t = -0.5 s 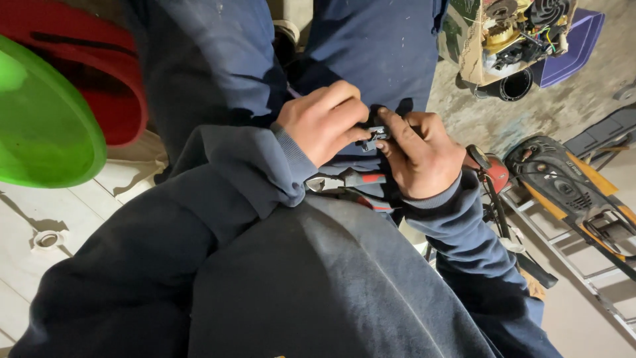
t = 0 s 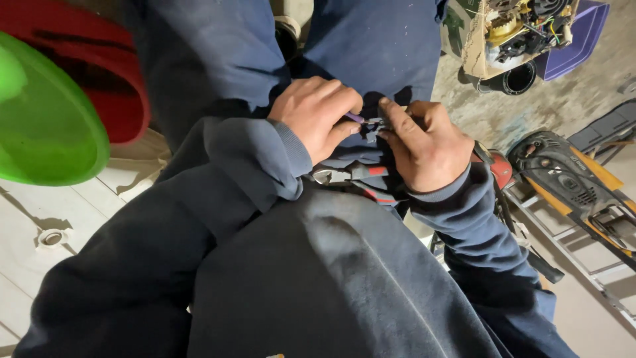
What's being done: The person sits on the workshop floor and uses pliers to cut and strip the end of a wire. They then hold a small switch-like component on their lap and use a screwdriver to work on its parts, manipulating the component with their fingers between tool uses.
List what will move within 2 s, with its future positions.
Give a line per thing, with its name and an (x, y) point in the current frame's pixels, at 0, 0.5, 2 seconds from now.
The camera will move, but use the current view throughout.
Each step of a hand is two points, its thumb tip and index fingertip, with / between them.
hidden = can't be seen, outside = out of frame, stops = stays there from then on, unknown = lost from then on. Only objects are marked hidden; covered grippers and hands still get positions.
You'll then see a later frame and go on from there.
small grey switch-like component: (373, 126) (383, 130) (388, 127)
purple cable: (354, 117) (363, 124) (304, 29)
left hand: (357, 128)/(353, 110) (367, 132)/(366, 116) (371, 140)/(401, 117)
right hand: (384, 136)/(385, 103) (393, 132)/(391, 103) (382, 141)/(428, 70)

